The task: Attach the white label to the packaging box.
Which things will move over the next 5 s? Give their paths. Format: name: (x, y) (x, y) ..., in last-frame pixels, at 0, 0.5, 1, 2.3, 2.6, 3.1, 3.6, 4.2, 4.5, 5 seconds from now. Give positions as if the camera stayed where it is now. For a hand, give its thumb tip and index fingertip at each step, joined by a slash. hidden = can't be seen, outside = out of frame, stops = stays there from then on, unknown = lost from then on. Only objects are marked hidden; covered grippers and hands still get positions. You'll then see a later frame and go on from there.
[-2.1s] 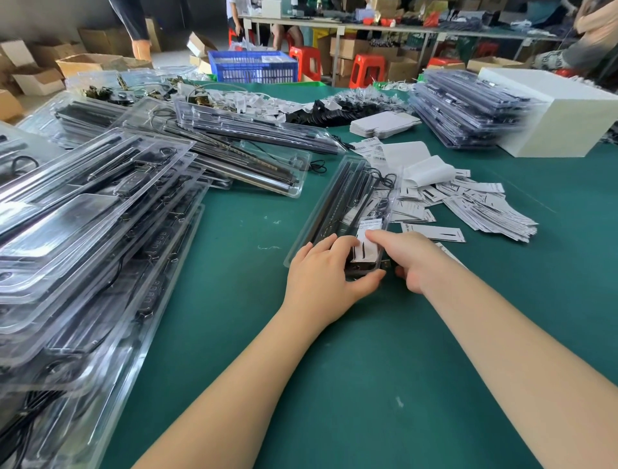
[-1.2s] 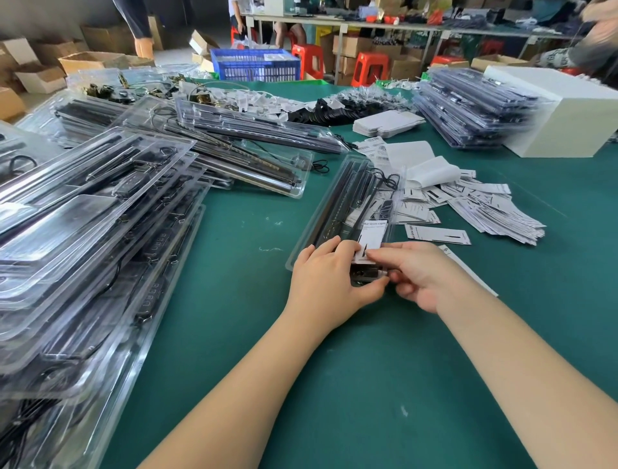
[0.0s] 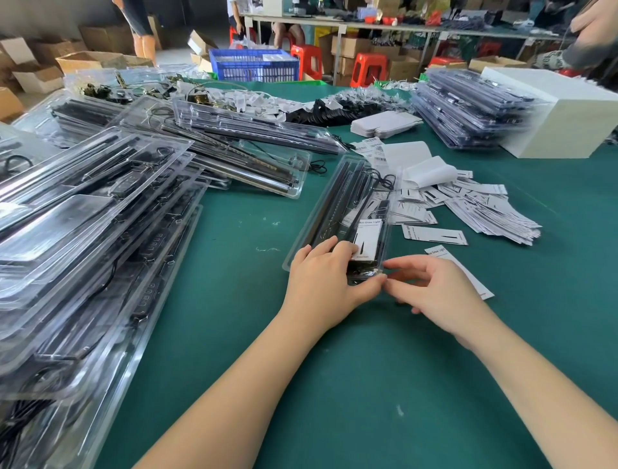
clear plastic blister package with white label: (345, 218) (345, 217) (345, 219) (342, 219) (342, 219) (344, 214) (334, 175) (323, 216) (319, 212) (315, 213)
left hand: (381, 273)/(355, 246) (383, 280)/(354, 248) (373, 287)/(357, 258) (380, 284)/(363, 255) (381, 287)/(362, 256) (369, 266)/(367, 257) (317, 237)/(322, 230) (332, 257)/(314, 247) (332, 250)/(309, 240) (325, 254)/(308, 243)
right hand: (380, 283)/(381, 267) (372, 256)/(376, 255) (368, 265)/(380, 249) (376, 257)/(380, 246) (389, 240)/(390, 249) (371, 233)/(385, 239) (381, 230)/(387, 221) (380, 242)/(366, 230) (386, 278)/(366, 226) (370, 289)/(365, 251)

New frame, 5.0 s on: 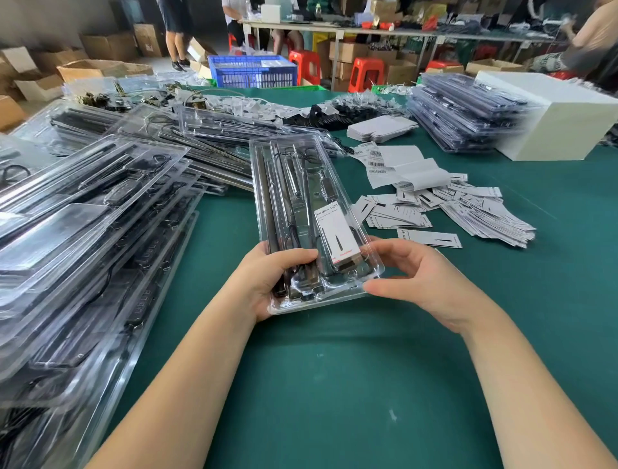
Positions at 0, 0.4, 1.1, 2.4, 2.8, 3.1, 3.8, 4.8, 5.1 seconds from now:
clear plastic blister package with white label: (310, 219) (316, 227) (319, 230) (317, 233) (317, 231) (318, 231) (321, 231) stops
left hand: (320, 259)/(304, 248) (325, 266)/(317, 256) (311, 247)/(300, 249) (311, 255)/(293, 241) (328, 266)/(331, 267) (328, 269)/(329, 267) (326, 266)/(328, 258) (357, 281)/(334, 257) (350, 271)/(334, 265)
right hand: (365, 294)/(359, 256) (350, 259)/(348, 250) (323, 288)/(337, 273) (340, 276)/(359, 291) (351, 285)/(351, 288) (365, 290)/(348, 272) (354, 276)/(358, 256) (357, 249)/(367, 258) (352, 253)/(366, 263)

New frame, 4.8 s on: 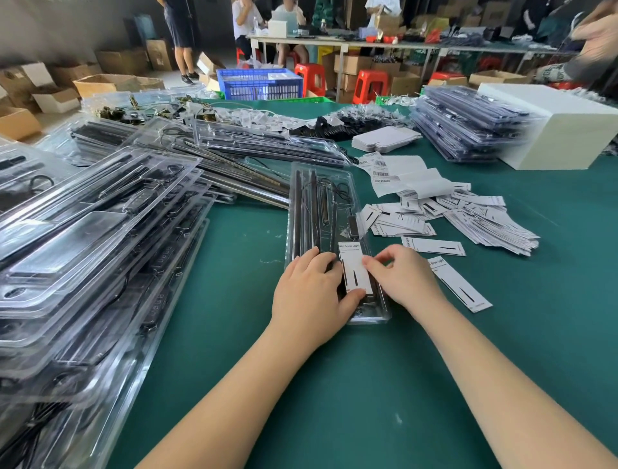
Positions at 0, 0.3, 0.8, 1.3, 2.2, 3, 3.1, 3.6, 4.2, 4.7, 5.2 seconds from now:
clear plastic blister package with white label: (330, 238) (330, 239) (329, 237) (337, 234) (383, 227) (374, 238) (374, 238) (364, 238) stops
left hand: (362, 287)/(340, 264) (356, 277)/(340, 271) (347, 278)/(333, 257) (347, 265)/(299, 232) (367, 288)/(341, 233) (380, 317)/(388, 274) (379, 311)/(386, 274) (380, 289)/(387, 278) (375, 282)/(388, 254) (375, 276)/(388, 251) (379, 273)/(388, 253)
right hand: (362, 256)/(372, 265) (357, 259)/(371, 270) (365, 254)/(378, 266) (372, 257)/(387, 275) (393, 250)/(390, 273) (389, 254)/(387, 274) (388, 253)/(386, 274) (389, 252)/(390, 275) (389, 267)/(388, 278) (388, 263)/(388, 275) (387, 254)/(389, 275)

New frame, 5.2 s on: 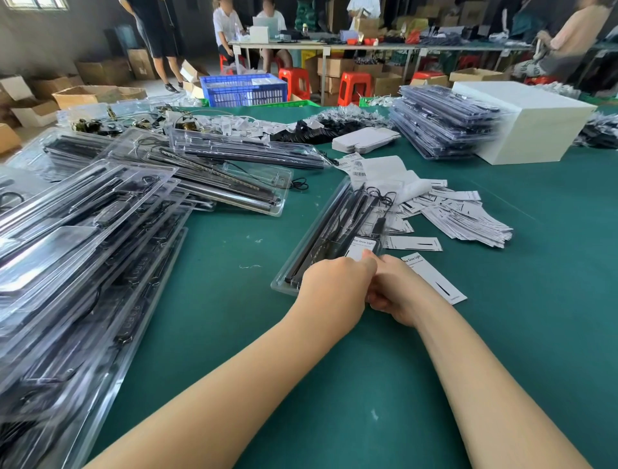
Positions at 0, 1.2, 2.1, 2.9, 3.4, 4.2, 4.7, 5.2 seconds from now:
left hand: (355, 273)/(363, 252) (359, 274)/(359, 269) (335, 286)/(335, 292) (344, 284)/(343, 290) (342, 286)/(343, 291) (341, 302)/(340, 299) (341, 305)/(333, 299) (336, 300)/(331, 302)
right hand: (363, 253)/(365, 274) (362, 254)/(358, 271) (368, 251)/(368, 268) (368, 252)/(368, 269) (363, 250)/(366, 277) (349, 314)/(336, 305) (340, 315)/(334, 309) (332, 308)/(337, 302)

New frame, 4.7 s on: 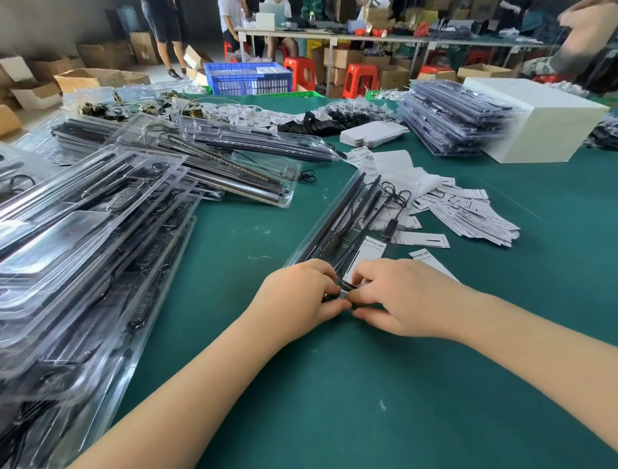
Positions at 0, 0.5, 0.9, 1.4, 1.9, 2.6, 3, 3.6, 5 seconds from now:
clear plastic blister package with white label: (353, 235) (352, 235) (352, 235) (351, 233) (351, 232) (353, 236) (353, 236) (351, 239) (299, 186)
left hand: (350, 298)/(341, 291) (345, 292)/(339, 295) (341, 292)/(339, 293) (338, 282)/(330, 295) (332, 287)/(338, 292) (320, 267)/(307, 254) (320, 267)/(308, 245) (308, 262)/(299, 236) (307, 254)/(303, 249)
right hand: (350, 307)/(343, 301) (340, 300)/(346, 294) (344, 302)/(342, 291) (346, 301)/(347, 289) (346, 301)/(344, 291) (346, 299)/(344, 294) (346, 300)/(344, 292) (368, 279)/(369, 278) (349, 275)/(342, 259)

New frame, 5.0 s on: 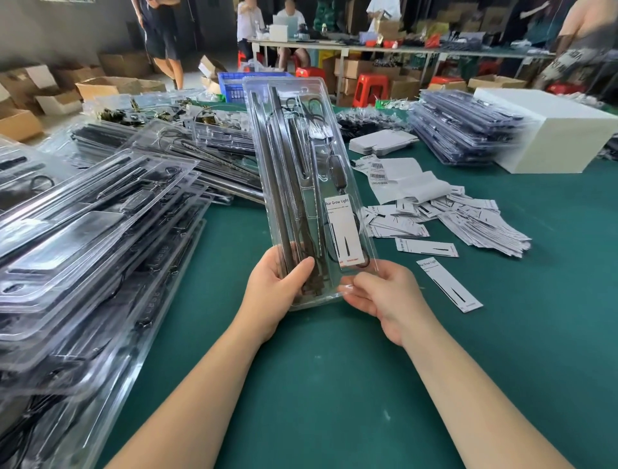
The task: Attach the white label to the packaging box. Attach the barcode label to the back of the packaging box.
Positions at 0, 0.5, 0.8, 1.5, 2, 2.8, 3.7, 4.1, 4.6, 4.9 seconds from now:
clear plastic blister package with white label: (307, 191) (309, 193) (324, 200) (336, 223) (348, 234) (514, 161) (368, 279) (370, 280) (358, 281) (362, 288)
white barcode sticker sheet: (402, 180) (402, 180) (402, 180) (402, 180) (402, 180) (402, 180) (402, 180) (400, 174) (363, 183) (331, 225)
left hand: (313, 260)/(310, 255) (313, 262)/(310, 257) (311, 265)/(308, 266) (318, 269)/(315, 270) (307, 257)/(322, 263) (304, 254)/(315, 242) (259, 257)/(240, 243) (260, 279)/(270, 250) (301, 263)/(306, 241) (341, 242)/(322, 221)
right hand: (355, 282)/(348, 265) (357, 282)/(352, 263) (353, 268)/(350, 260) (371, 256)/(361, 262) (385, 254)/(377, 249) (581, 195)/(588, 140) (418, 212)/(412, 201) (422, 209)/(422, 208) (402, 180)/(400, 152) (380, 237)/(375, 214)

